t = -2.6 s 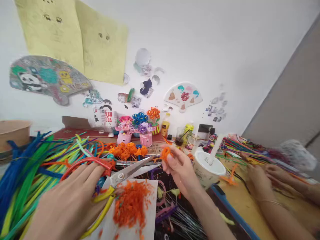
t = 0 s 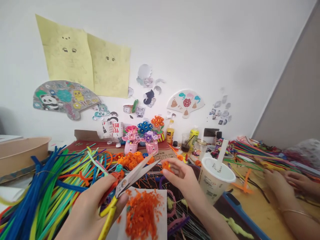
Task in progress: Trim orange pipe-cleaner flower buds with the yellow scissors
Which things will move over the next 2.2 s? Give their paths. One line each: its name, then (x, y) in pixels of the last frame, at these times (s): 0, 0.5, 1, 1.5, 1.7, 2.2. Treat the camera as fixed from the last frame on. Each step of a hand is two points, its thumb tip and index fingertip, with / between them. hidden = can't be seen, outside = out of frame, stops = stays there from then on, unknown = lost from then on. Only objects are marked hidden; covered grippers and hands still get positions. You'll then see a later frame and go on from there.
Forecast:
yellow and red handled scissors: (122, 185) (129, 188) (129, 189) (130, 190) stops
left hand: (128, 192)/(121, 194) (115, 199)/(114, 195) (116, 199)/(117, 196) (123, 197)/(118, 201) (129, 199)/(122, 206) (125, 202)/(122, 193)
right hand: (162, 170)/(162, 163) (169, 167)/(163, 160) (171, 167)/(164, 157) (172, 167)/(166, 157) stops

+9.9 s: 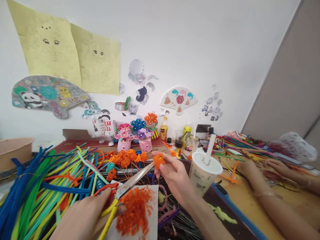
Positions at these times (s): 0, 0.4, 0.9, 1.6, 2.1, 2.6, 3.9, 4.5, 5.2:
yellow and red handled scissors: (123, 189) (123, 191) (117, 183) (121, 189) (121, 189) (119, 185) (120, 189) (121, 191) (118, 188)
orange pipe-cleaner flower bud: (158, 161) (158, 161) (160, 160) (158, 163) (157, 162) (158, 165) (161, 168) (160, 169) (163, 165)
left hand: (113, 204)/(113, 204) (110, 205)/(110, 212) (109, 198)/(106, 188) (113, 200)/(110, 201) (115, 200)/(110, 203) (112, 198)/(109, 204) (102, 203)/(106, 197) (115, 200)/(109, 209) (109, 203)/(106, 192)
right hand: (159, 165)/(155, 154) (157, 166)/(154, 154) (159, 158)/(159, 162) (158, 162)/(155, 167) (159, 163)/(154, 163) (159, 158)/(156, 163) (162, 158)/(151, 166) (163, 159)/(151, 162) (163, 156)/(160, 160)

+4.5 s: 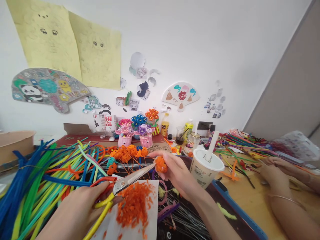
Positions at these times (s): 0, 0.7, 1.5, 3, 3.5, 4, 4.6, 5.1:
left hand: (115, 193)/(109, 202) (108, 196)/(106, 186) (111, 191)/(104, 198) (118, 197)/(111, 203) (117, 195)/(111, 203) (117, 192)/(109, 202) (112, 195)/(109, 182) (115, 195)/(109, 190)
right hand: (164, 154)/(151, 157) (164, 151)/(161, 156) (163, 163)/(160, 159) (163, 161)/(160, 158) (162, 161)/(160, 158) (161, 160)/(159, 158) (161, 151)/(162, 158) (160, 152)/(162, 160)

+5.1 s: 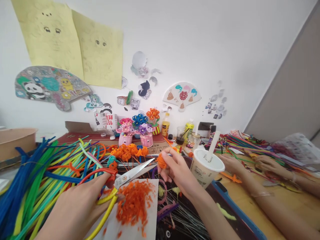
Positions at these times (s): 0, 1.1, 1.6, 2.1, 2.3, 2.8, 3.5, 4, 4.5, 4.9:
yellow and red handled scissors: (121, 181) hidden hidden (125, 187) (125, 188) (122, 184) (108, 173) (103, 170) (110, 174) (115, 177)
orange pipe-cleaner flower bud: (162, 161) (165, 161) (165, 161) (165, 160) (165, 160) (161, 156) (161, 158) (160, 167) (158, 164) (164, 155)
right hand: (161, 151)/(163, 159) (165, 152)/(163, 161) (164, 152)/(162, 158) (165, 151)/(162, 158) (165, 151)/(162, 157) (156, 162)/(160, 156) (155, 159)/(156, 161) (154, 169)/(153, 172) (152, 168)/(153, 170) (157, 156)/(159, 157)

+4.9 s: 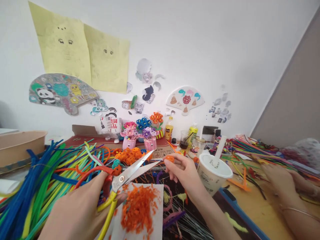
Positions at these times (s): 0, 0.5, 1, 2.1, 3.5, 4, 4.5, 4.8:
yellow and red handled scissors: (120, 181) (121, 183) (121, 182) (117, 186) hidden (124, 192) (127, 194) (129, 195)
orange pipe-cleaner flower bud: (170, 159) (171, 159) (170, 160) (171, 161) (178, 167) (176, 166) stops
left hand: (117, 194)/(105, 194) (118, 192)/(108, 196) (121, 194)/(110, 197) (106, 197)/(103, 195) unknown
right hand: (163, 160)/(164, 161) (165, 161)/(166, 157) (163, 164)/(164, 158) (166, 165)/(165, 156) (171, 173)/(173, 161) (168, 172)/(170, 160) stops

